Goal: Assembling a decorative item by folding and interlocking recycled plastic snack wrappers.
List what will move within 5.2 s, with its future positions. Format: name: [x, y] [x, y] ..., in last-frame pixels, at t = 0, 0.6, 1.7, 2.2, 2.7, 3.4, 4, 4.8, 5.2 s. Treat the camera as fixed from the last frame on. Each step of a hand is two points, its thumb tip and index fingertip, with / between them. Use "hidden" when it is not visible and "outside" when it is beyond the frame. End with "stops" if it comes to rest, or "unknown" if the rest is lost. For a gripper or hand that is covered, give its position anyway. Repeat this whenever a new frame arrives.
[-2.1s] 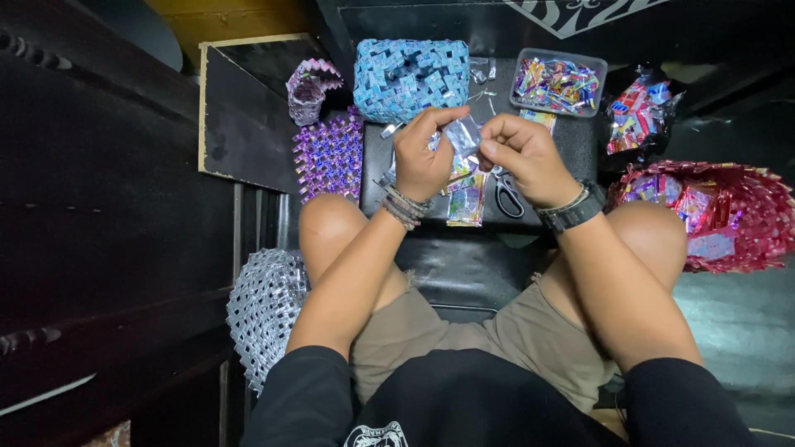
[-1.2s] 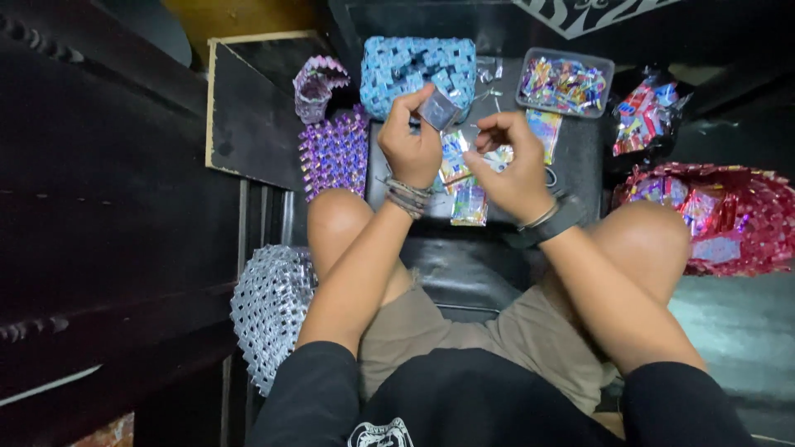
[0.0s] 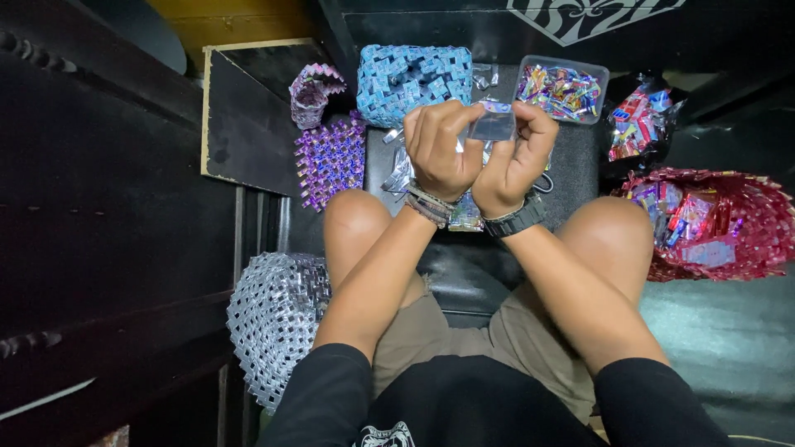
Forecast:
small silver foil wrapper piece: [492, 122] [499, 144] [494, 173] [485, 177] [487, 198] [476, 152] [474, 147] [477, 145] [490, 156]
left hand: [478, 118]/[485, 104] [481, 147]/[492, 138] [484, 171]/[482, 167] [472, 186]/[465, 179] [474, 202]/[474, 192] [480, 166]/[474, 143] [478, 164]/[471, 129] [482, 160]/[474, 127] [481, 145]/[481, 155]
right hand: [510, 126]/[516, 107] [516, 143]/[514, 136] [498, 165]/[486, 151] [491, 197]/[500, 180] [512, 186]/[510, 199] [491, 165]/[495, 159] [488, 162]/[488, 159] [486, 162]/[487, 145] [506, 155]/[504, 153]

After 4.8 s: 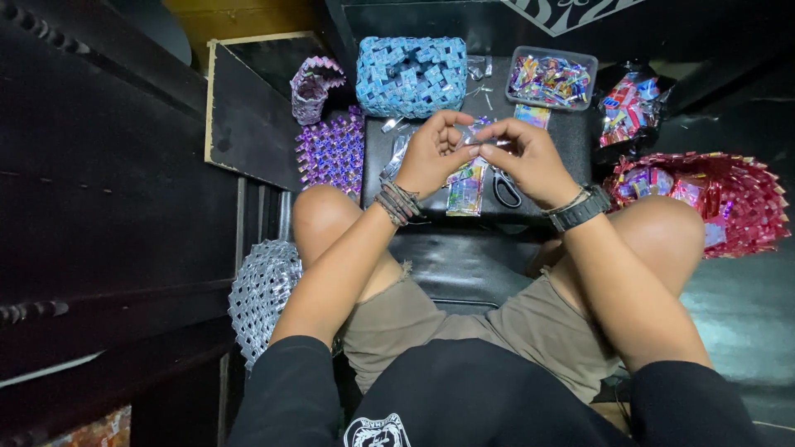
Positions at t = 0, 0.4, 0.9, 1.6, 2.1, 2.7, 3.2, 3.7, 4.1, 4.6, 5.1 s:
small silver foil wrapper piece: [472, 137] [485, 148] [478, 125] [480, 134] [477, 136] [481, 124] [481, 122] [488, 116] [489, 112] [486, 108] [493, 108]
left hand: [478, 152]/[469, 119] [476, 137]/[477, 147] [471, 130]/[471, 131] [460, 131]/[474, 125] [466, 139]/[480, 124] [473, 129]/[473, 127] [470, 125]/[473, 125] [475, 121]/[477, 123] [485, 114]/[484, 119] [473, 100]/[479, 110] [481, 101]/[486, 111]
right hand: [481, 153]/[482, 137] [501, 146]/[499, 144] [486, 132]/[486, 118] [503, 128]/[496, 118] [493, 127]/[489, 124] [489, 127]/[489, 121] [500, 116]/[496, 123] [485, 115]/[488, 117] [491, 109]/[489, 112] [502, 107]/[493, 107] [512, 100]/[496, 105]

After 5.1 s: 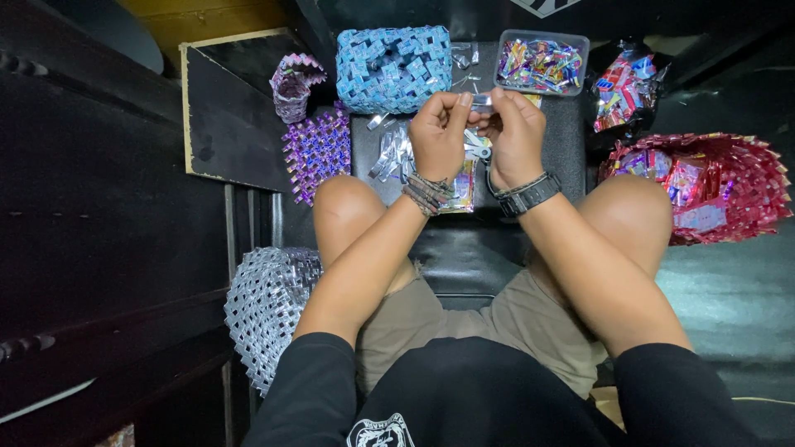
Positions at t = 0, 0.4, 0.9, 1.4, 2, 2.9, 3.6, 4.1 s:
small silver foil wrapper piece: [479, 102] [462, 103] [466, 107] [458, 105] [463, 105] [459, 116] [457, 111] [456, 111]
left hand: [468, 96]/[473, 106] [446, 92]/[454, 105] [465, 98]/[466, 108] [443, 87]/[454, 116] [461, 91]/[462, 106] [449, 97]/[458, 117] [442, 97]/[446, 109] [444, 98]/[453, 103]
right hand: [499, 93]/[483, 99] [478, 101]/[477, 97] [478, 105]/[480, 106] [479, 112]/[476, 110] [487, 108]/[483, 105] [467, 113]/[471, 122] [478, 105]/[476, 118] [471, 114]/[459, 104]

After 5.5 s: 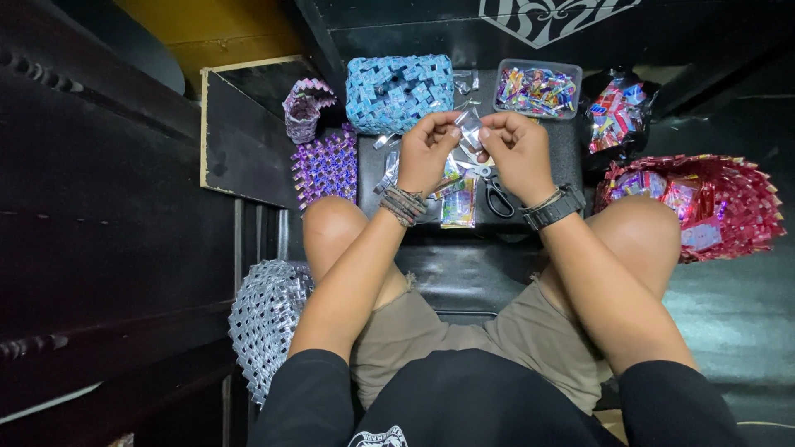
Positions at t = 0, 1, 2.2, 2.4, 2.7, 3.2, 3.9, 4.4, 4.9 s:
small silver foil wrapper piece: [468, 129] [466, 129] [463, 130] [467, 127] [472, 133] [467, 137] [467, 138] [489, 133] [488, 141]
left hand: [456, 131]/[458, 115] [450, 124]/[457, 118] [455, 126]/[462, 125] [451, 123]/[457, 123] [464, 127]/[469, 129] [452, 124]/[459, 126] [462, 119]/[453, 124] [471, 116]/[467, 125] [479, 126]/[476, 128]
right hand: [485, 132]/[481, 123] [473, 135]/[473, 124] [466, 148]/[468, 146] [486, 135]/[484, 144] [479, 139]/[481, 147] [478, 151]/[484, 159] [461, 158]/[477, 143] [508, 134]/[518, 109] [498, 137]/[502, 127]

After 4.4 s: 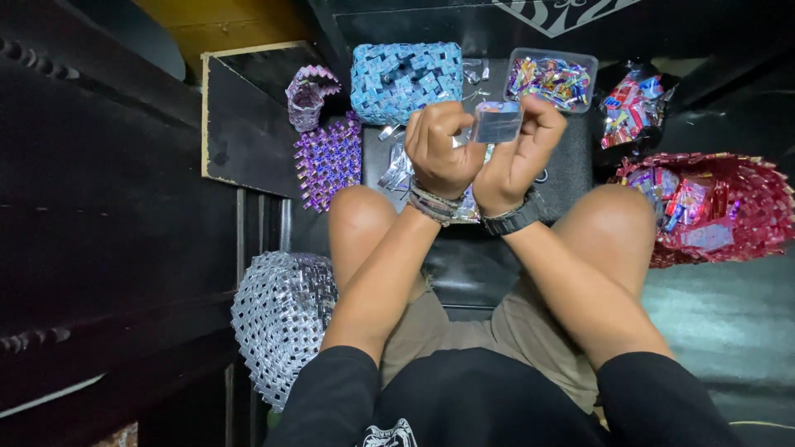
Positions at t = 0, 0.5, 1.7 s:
small silver foil wrapper piece: [497, 123] [496, 132] [480, 211]
left hand: [478, 105]/[474, 114] [487, 116]/[483, 117] [475, 213]/[459, 212]
right hand: [515, 124]/[527, 98] [506, 127]/[510, 117] [492, 203]/[515, 214]

